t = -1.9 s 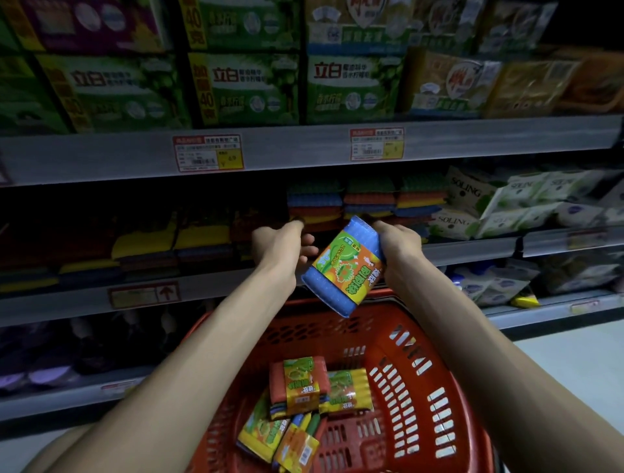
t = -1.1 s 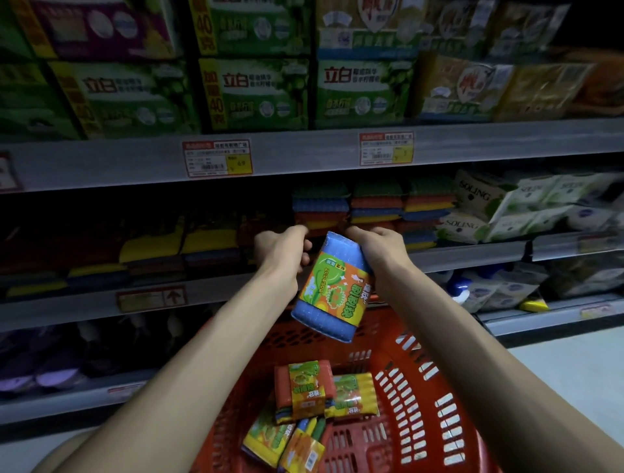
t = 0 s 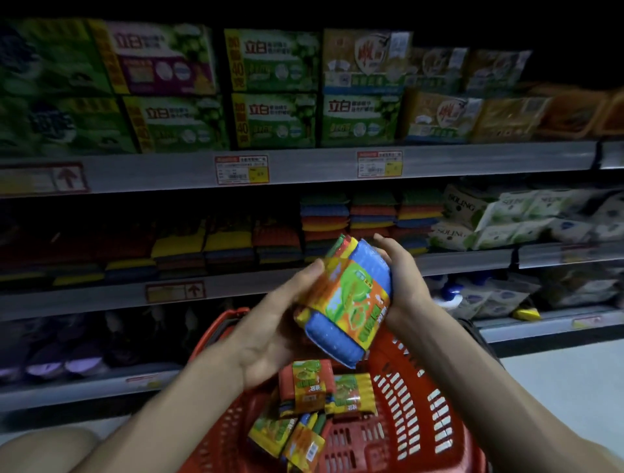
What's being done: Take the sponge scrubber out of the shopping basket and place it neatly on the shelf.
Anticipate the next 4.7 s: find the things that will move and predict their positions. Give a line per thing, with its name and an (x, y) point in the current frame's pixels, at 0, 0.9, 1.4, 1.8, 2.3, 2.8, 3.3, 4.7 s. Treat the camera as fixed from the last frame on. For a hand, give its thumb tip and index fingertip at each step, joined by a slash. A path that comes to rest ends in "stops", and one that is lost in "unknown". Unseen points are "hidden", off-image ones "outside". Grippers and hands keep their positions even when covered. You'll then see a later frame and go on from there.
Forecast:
sponge scrubber pack with blue and green faces: (346, 299) (295, 283) (301, 289) (294, 277) (277, 247) (264, 218) (270, 218) (275, 218)
left hand: (337, 268)/(353, 292) (257, 257)/(291, 276) (296, 283)/(293, 267) (291, 267)/(271, 251) (279, 275)/(261, 270) (253, 230)/(245, 235) (250, 239)/(248, 236) (270, 246)/(263, 247)
right hand: (368, 235)/(355, 254) (303, 299)/(324, 227) (330, 257)/(335, 224) (320, 262)/(315, 251) (297, 257)/(311, 256) (284, 253)/(289, 224) (284, 243)/(303, 221) (318, 231)/(323, 238)

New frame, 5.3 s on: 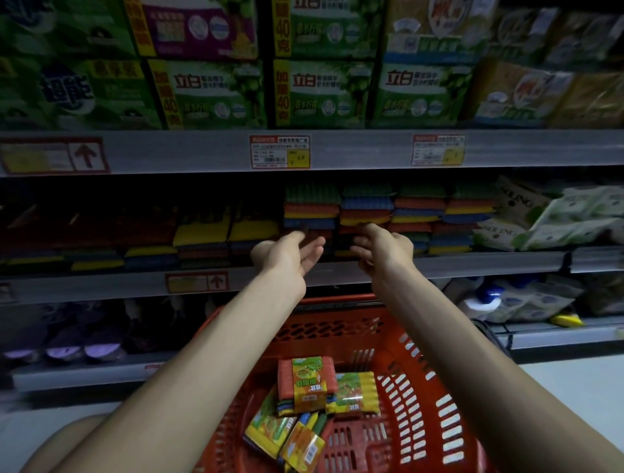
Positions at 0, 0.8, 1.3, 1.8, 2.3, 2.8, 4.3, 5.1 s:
multicolour sponge scrubber pack with red face: (306, 383) (306, 383) (306, 383) (306, 383) (306, 383) (306, 383) (318, 396) (367, 423)
multicolour sponge scrubber pack with red face: (303, 444) (303, 444) (303, 444) (303, 444) (303, 444) (303, 444) (303, 444) (314, 430)
left hand: (302, 239)/(290, 239) (295, 236)/(288, 237) (295, 234)/(291, 238) (295, 237)/(292, 240) (306, 288)/(315, 297) (264, 392)/(265, 362) (237, 435)/(236, 407) (302, 469)/(319, 420)
right hand: (360, 227)/(369, 233) (370, 225)/(388, 230) (370, 230)/(390, 235) (366, 235)/(380, 237) (357, 299)/(363, 293) (380, 427)/(383, 399) (317, 435)/(329, 374) (375, 461)/(369, 368)

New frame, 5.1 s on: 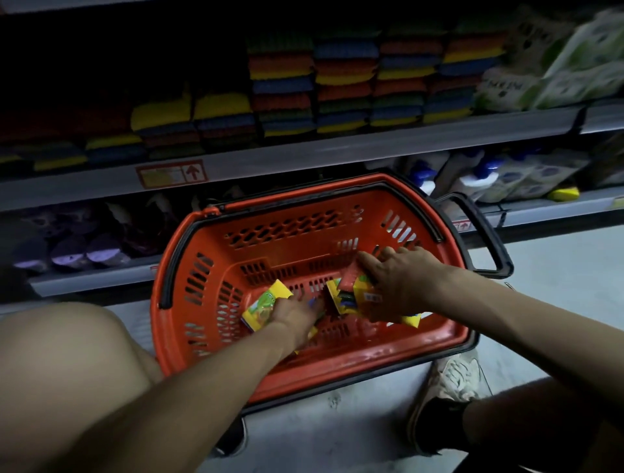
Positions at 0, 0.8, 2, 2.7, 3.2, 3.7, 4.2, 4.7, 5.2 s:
multicolour sponge scrubber pack with red face: (356, 291) (372, 287) (323, 178) (328, 234) (391, 240) (356, 273) (304, 299) (256, 282) (301, 216)
multicolour sponge scrubber pack with red face: (314, 308) (329, 299) (232, 207) (257, 267) (258, 277) (222, 288) (171, 295) (167, 270) (146, 201)
left hand: (303, 333)/(316, 297) (340, 316)/(320, 277) (179, 177)/(173, 139) (244, 286)/(229, 219) (263, 302)/(236, 241) (225, 313)/(206, 258) (172, 323)/(146, 269) (165, 284)/(121, 235) (99, 206)/(113, 188)
right hand: (362, 316)/(358, 245) (374, 310)/(375, 274) (305, 141)/(293, 171) (312, 200)/(303, 228) (373, 259)/(416, 186) (351, 304)/(351, 238) (301, 330)/(296, 263) (229, 275)/(236, 227) (272, 197)/(260, 206)

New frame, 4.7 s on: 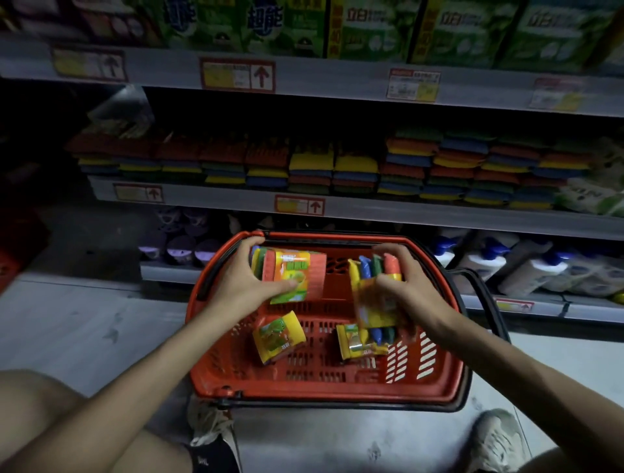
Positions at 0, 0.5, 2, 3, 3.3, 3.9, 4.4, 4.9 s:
multicolour sponge scrubber pack with red face: (377, 297) (424, 254) (384, 239) (372, 227) (374, 222) (363, 213) (351, 208) (394, 223)
multicolour sponge scrubber pack with red face: (290, 275) (312, 218) (343, 152) (353, 140) (365, 137) stops
left hand: (298, 284)/(269, 239) (305, 215)/(294, 205) (350, 161)/(334, 139) (351, 132)/(319, 151) (339, 142)/(343, 165) (392, 183)/(379, 196) (363, 179)/(355, 199) (342, 179)/(346, 182)
right hand: (369, 285)/(368, 252) (404, 235)/(399, 239) (362, 186)/(359, 185) (355, 172)/(375, 146) (358, 169)/(371, 152) (376, 144)/(360, 168) (379, 145)/(366, 175) (393, 162)/(394, 169)

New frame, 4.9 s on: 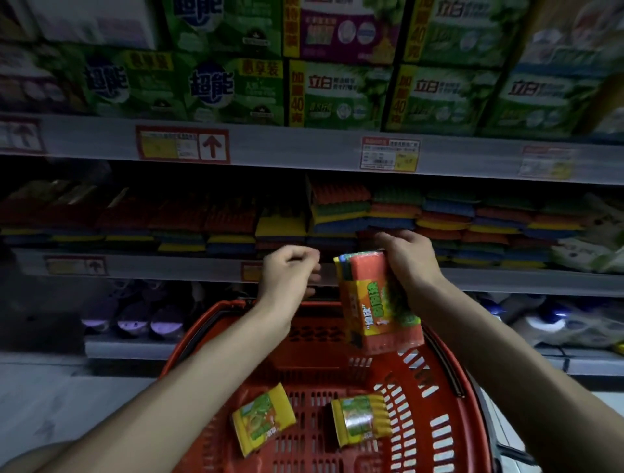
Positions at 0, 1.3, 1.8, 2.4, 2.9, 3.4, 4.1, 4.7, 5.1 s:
multicolour sponge scrubber pack with red face: (378, 301) (371, 289) (367, 274) (370, 274) (372, 285) (379, 314) (383, 314) stops
left hand: (315, 252)/(320, 254) (310, 232)/(311, 238) (320, 234)/(317, 240) (318, 234)/(315, 239) (314, 231)/(315, 234) (316, 231)/(318, 238) (317, 235)/(318, 239) (318, 237)/(315, 240) (325, 220)/(332, 246)
right hand: (373, 231)/(375, 237) (379, 233)/(381, 240) (388, 232)/(388, 240) (388, 230)/(386, 240) (388, 234)/(387, 249) (373, 241)/(364, 255) (374, 255)/(372, 260) (376, 255)/(374, 260) (385, 237)/(375, 257)

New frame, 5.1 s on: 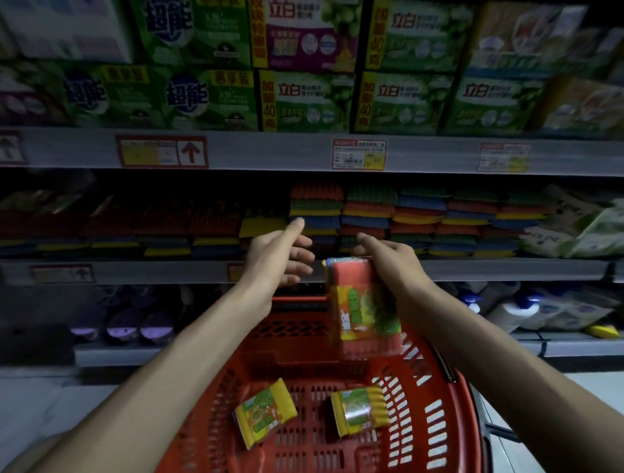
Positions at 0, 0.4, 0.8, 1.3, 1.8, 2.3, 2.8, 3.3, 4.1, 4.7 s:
multicolour sponge scrubber pack with red face: (364, 307) (334, 310) (262, 258) (237, 215) (249, 208) (256, 210) stops
left hand: (302, 218)/(310, 243) (347, 345)/(311, 251) (264, 257)/(263, 255) (226, 238)/(220, 234) (231, 210)/(226, 219) (235, 221)/(233, 210) (242, 234)/(235, 234) (255, 235)/(257, 237) (256, 234)/(257, 236) (264, 239)/(266, 244)
right hand: (360, 232)/(351, 252) (356, 232)/(332, 255) (269, 283)/(284, 267) (253, 244)/(266, 232) (258, 244)/(282, 217) (265, 241)/(291, 212) (311, 236)/(317, 238) (314, 226)/(323, 234) (324, 234)/(339, 231) (313, 237)/(324, 239)

